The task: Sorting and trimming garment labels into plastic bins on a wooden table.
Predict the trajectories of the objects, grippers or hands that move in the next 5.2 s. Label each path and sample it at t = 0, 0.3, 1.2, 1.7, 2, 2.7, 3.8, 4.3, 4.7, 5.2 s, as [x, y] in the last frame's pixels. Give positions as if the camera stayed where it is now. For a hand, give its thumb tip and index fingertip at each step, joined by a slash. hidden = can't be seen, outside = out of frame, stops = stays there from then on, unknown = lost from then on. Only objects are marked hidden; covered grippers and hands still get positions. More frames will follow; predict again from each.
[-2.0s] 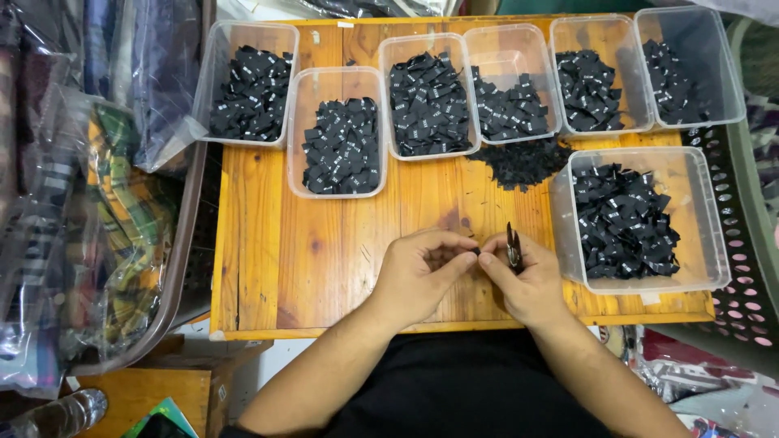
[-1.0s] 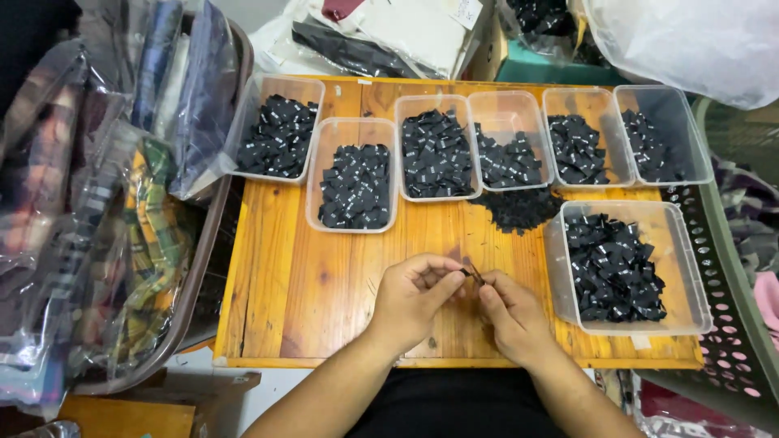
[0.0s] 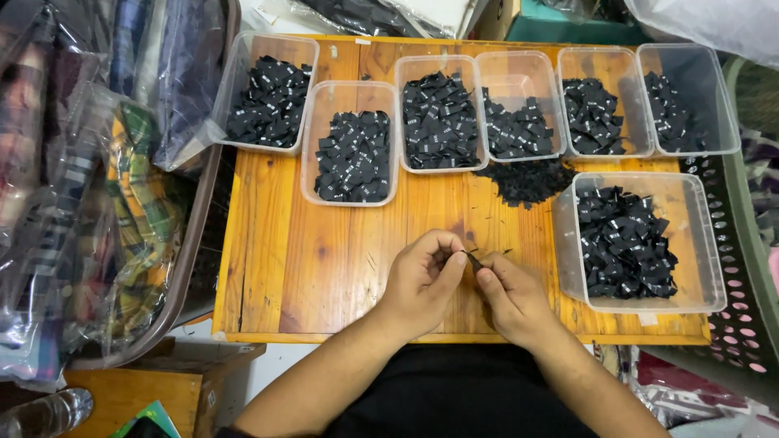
black thread snips: [476, 263] [477, 263] [475, 265] [474, 266] [491, 253] [493, 250] [488, 274] [488, 273] [483, 275] [483, 267]
left hand: [461, 253]/[465, 259] [462, 253]/[465, 257] [463, 262]/[465, 260] [465, 261]/[466, 259] [460, 256]/[464, 245] [348, 177]/[363, 165] [353, 167]/[359, 162] [362, 165]/[371, 166] [361, 163]/[369, 161] [359, 169]/[374, 166]
right hand: [486, 267]/[473, 285] [486, 266]/[473, 285] [481, 266]/[469, 285] [483, 266]/[474, 287] [502, 255]/[481, 280] [500, 257]/[482, 275] [491, 281]/[479, 287] [491, 280]/[476, 280] [487, 286]/[473, 279] [484, 276]/[469, 271]

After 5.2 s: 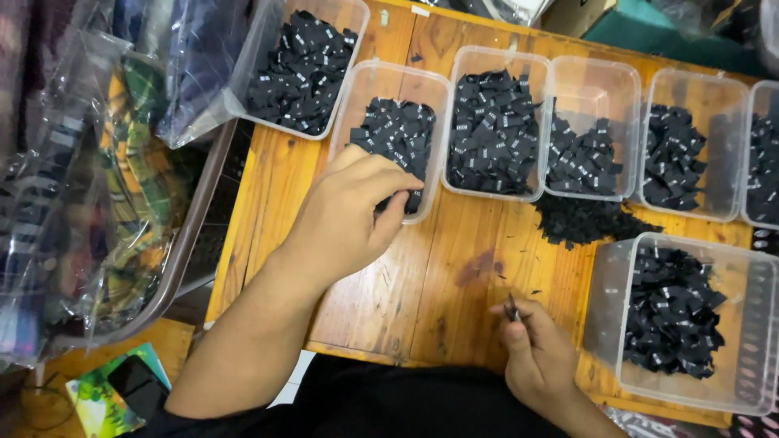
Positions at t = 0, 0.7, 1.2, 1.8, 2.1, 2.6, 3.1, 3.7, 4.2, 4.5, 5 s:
black thread snips: [512, 310] [530, 308] [525, 313] [523, 304] [489, 233] [490, 231] [663, 318] outside [692, 316] [700, 309] [752, 343]
clear plastic bin of black labels: [299, 66] [299, 66] [299, 66] [301, 75] [297, 82] stops
clear plastic bin full of black labels: [495, 125] [495, 125] [495, 125] [495, 125] [500, 126] [499, 143] [509, 137] stops
left hand: [401, 191]/[419, 190] [450, 221]/[460, 197] [402, 186]/[395, 130] [321, 161]/[328, 122] [429, 245]/[442, 187] [421, 213]/[427, 195] [578, 231]/[601, 199] [585, 218]/[602, 186] [651, 282]/[684, 282] [650, 280]/[709, 276] [658, 331]/[662, 300]
right hand: [513, 324]/[495, 308] [518, 319]/[511, 292] [514, 322]/[512, 294] [511, 308]/[507, 284] [483, 252]/[493, 223] [482, 252]/[494, 223] [642, 319]/[664, 290] outside [662, 321]/[686, 294] [693, 313]/[692, 297] [685, 334]/[683, 321]

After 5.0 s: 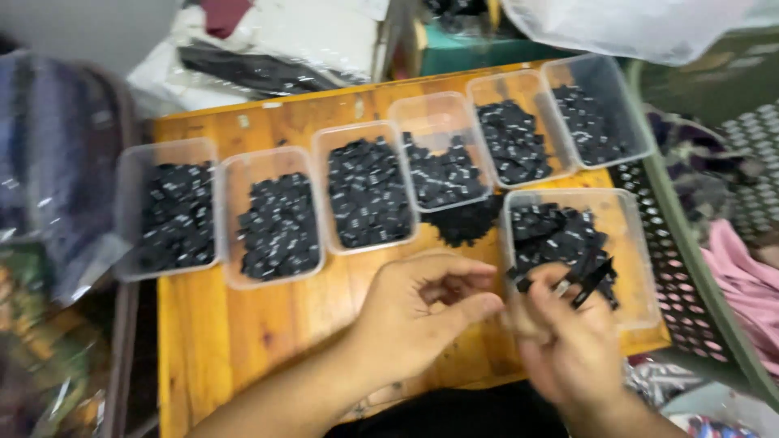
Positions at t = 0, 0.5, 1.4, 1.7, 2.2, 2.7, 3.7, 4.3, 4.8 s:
black thread snips: [584, 280] [449, 278] [453, 308] [445, 315] [441, 313] [439, 313] [440, 313] [440, 311] [453, 304]
small black garment label: [522, 282] [379, 283] [421, 299] stops
left hand: [498, 303]/[495, 276] [387, 291]/[372, 291] [418, 306]/[422, 301] [416, 299]/[420, 301] [419, 297]/[419, 303] [418, 298]/[420, 302] [418, 297]/[420, 303] [418, 301]/[420, 305] [420, 301]/[427, 295]
right hand: [540, 292]/[534, 282] [444, 294]/[424, 276] [460, 311]/[434, 313] [454, 328]/[433, 329] [448, 324]/[429, 334] [444, 325]/[429, 327] [444, 325]/[431, 329] [445, 323]/[433, 329] [457, 314]/[438, 320]

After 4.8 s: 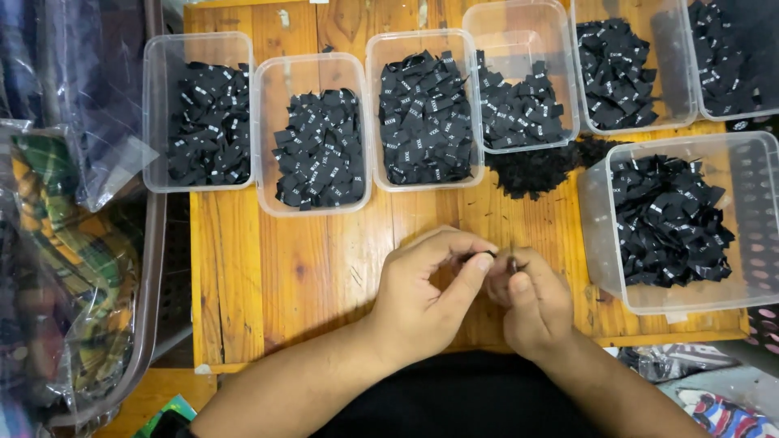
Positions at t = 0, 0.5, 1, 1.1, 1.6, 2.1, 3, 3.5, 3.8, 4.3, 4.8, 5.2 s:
black thread snips: [512, 264] [544, 285] [554, 283] [554, 283] [553, 274] [536, 270] [502, 261] [501, 266] [502, 269] [503, 271] stops
small black garment label: [488, 254] [502, 261] [498, 257] [498, 254] [505, 262] [495, 261] [485, 246] [493, 256] [494, 258] [498, 261] stops
left hand: [484, 258]/[491, 252] [498, 266]/[509, 254] [490, 262]/[485, 248] [490, 261]/[481, 250] [500, 273]/[489, 262] [497, 271]/[501, 264] [482, 253]/[487, 244] [490, 260]/[494, 255] [495, 261]/[495, 259] [497, 263]/[498, 263] stops
right hand: [518, 277]/[490, 278] [507, 274]/[508, 270] [519, 277]/[513, 265] [517, 276]/[513, 265] [512, 267]/[516, 265] [502, 268]/[502, 264] [501, 283]/[485, 283] [504, 288]/[487, 293] [506, 278]/[484, 293] [507, 280]/[486, 299] [505, 278]/[483, 299] [511, 283]/[486, 302]

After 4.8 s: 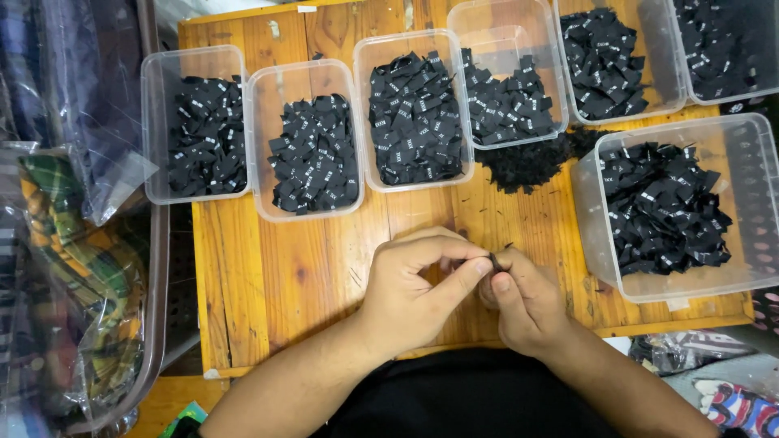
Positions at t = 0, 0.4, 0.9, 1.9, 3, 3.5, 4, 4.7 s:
black thread snips: [495, 264] [496, 269] [495, 264] [492, 259] [589, 294] [724, 211] [654, 206] [709, 209]
left hand: [488, 260]/[488, 261] [487, 259]/[488, 260] [486, 257]/[487, 259] [486, 258]/[488, 259] [307, 144]/[295, 127] [481, 244]/[487, 222] [488, 250]/[497, 228] [486, 254]/[507, 245]
right hand: [497, 271]/[478, 293] [502, 276]/[480, 296] [502, 273]/[482, 291] [497, 266]/[481, 292] [588, 317]/[573, 288] [684, 206]/[682, 199] [627, 216]/[644, 185] [662, 197]/[662, 196]

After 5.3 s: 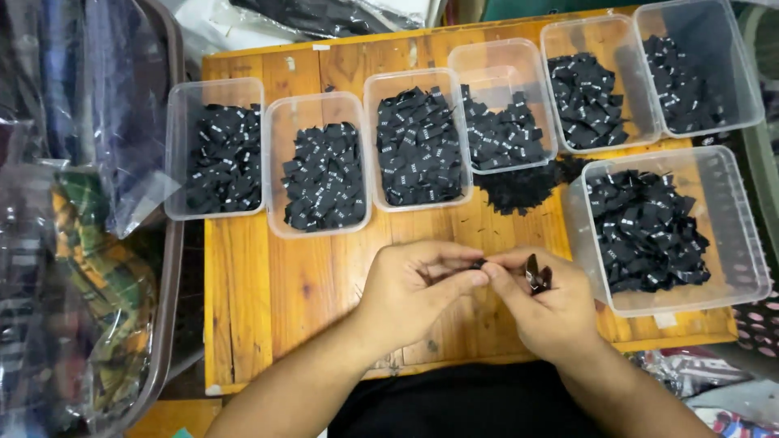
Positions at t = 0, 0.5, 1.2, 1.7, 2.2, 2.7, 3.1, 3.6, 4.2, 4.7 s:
black thread snips: [537, 276] [499, 267] [487, 266] [486, 267] [488, 267] [488, 268] [488, 269] [532, 259] [548, 254] [525, 265]
small black garment label: [478, 263] [470, 256] [477, 255] [478, 257] [481, 258] [483, 258] [484, 260] [480, 258] [504, 242] [488, 275]
left hand: [483, 280]/[484, 256] [473, 265]/[475, 263] [473, 260]/[475, 255] [472, 259]/[476, 261] [474, 259]/[479, 261] [478, 259]/[483, 264] [479, 262]/[485, 264] [467, 260]/[479, 248] [482, 280]/[510, 248] [487, 275]/[496, 268]
right hand: [490, 269]/[491, 265] [500, 283]/[489, 288] [492, 282]/[482, 284] [497, 267]/[480, 284] [497, 268]/[478, 287] [496, 273]/[484, 290] [497, 270]/[484, 291] [509, 259]/[497, 256] [512, 266]/[505, 276] [493, 273]/[491, 270]

